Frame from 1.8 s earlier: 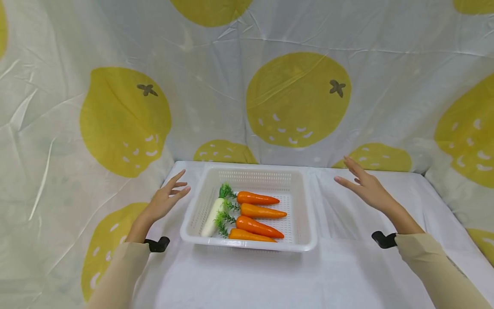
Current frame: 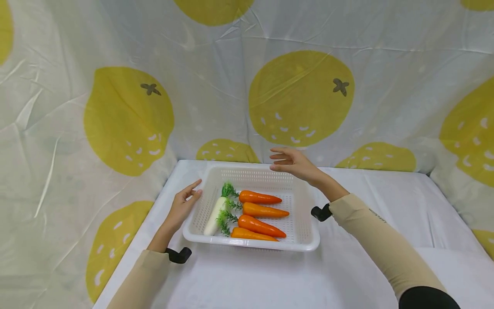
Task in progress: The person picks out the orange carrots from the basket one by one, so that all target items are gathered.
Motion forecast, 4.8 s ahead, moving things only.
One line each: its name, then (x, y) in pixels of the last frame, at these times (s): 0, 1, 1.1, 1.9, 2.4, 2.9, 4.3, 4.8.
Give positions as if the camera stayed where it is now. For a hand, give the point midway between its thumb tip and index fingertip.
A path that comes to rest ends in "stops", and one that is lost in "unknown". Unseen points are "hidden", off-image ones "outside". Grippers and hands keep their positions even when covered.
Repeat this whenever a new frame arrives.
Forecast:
orange toy carrot: (259, 197) (259, 197) (259, 197) (256, 198) (256, 198) (255, 193) (290, 171) (319, 169)
right hand: (266, 159) (247, 180) (246, 182) (240, 194) (240, 195) (238, 190) (275, 168) (307, 165)

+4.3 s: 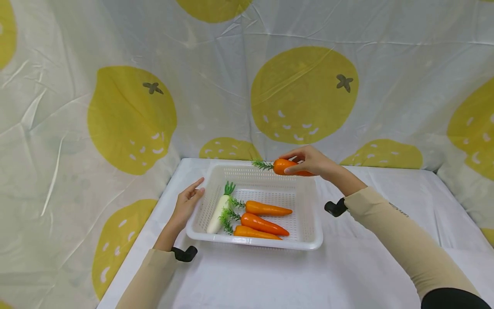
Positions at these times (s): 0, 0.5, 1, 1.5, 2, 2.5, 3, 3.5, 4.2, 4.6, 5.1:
orange toy carrot: (293, 169) (323, 167) (347, 172) (351, 182) (352, 192) (353, 196) stops
right hand: (277, 166) (310, 163) (333, 168) (340, 180) (339, 189) (340, 194) (339, 195) (339, 192) (336, 172) (325, 154) (291, 150)

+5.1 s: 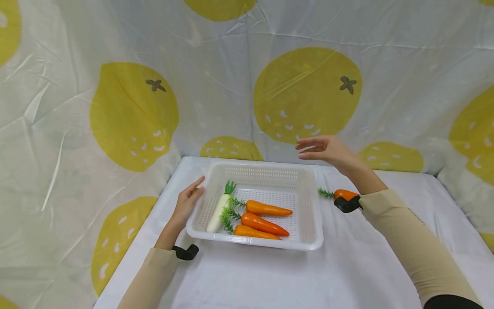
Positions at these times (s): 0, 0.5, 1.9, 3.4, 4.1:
right hand: (294, 151) (267, 162) (248, 196) (246, 204) (247, 200)

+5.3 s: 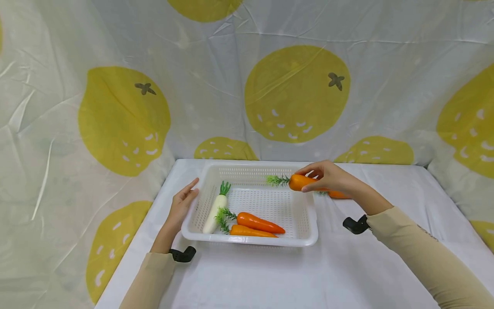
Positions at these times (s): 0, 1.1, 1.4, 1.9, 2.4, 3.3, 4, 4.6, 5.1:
light orange toy carrot: (310, 185) (358, 192) (357, 200) (354, 205) (353, 207) (354, 207) (348, 204) stops
right hand: (294, 184) (342, 190) (342, 198) (339, 204) (338, 207) (342, 204) (340, 174) (314, 150) (278, 150)

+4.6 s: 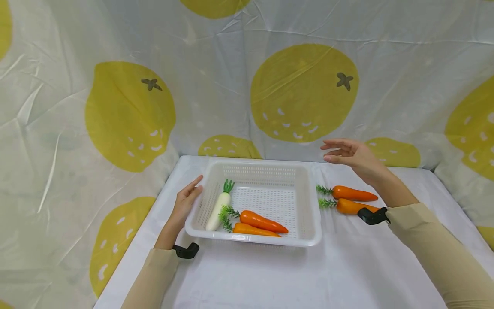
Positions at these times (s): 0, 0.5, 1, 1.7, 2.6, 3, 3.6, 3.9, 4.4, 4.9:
dark orange toy carrot: (262, 222) (262, 222) (262, 222) (262, 222) (262, 222) (262, 223) (262, 219) (262, 216) (261, 209) (259, 204)
right hand: (320, 150) (283, 149) (258, 166) (241, 191) (243, 210) (244, 218) (244, 217) (244, 214) (242, 207) (242, 201)

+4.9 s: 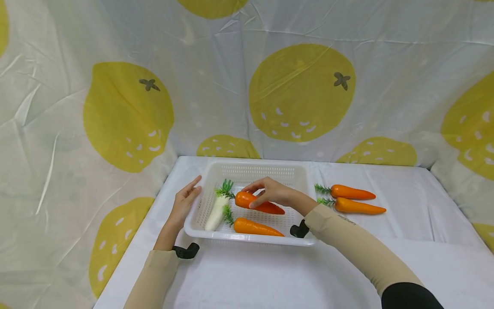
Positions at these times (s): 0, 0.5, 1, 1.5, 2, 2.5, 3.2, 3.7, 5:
dark orange toy carrot: (258, 203) (271, 191) (290, 184) (318, 184) (346, 190) (362, 203) (365, 216) (362, 222) (360, 225)
right hand: (240, 200) (253, 188) (271, 182) (301, 179) (330, 187) (347, 197) (350, 213) (346, 219) (347, 220)

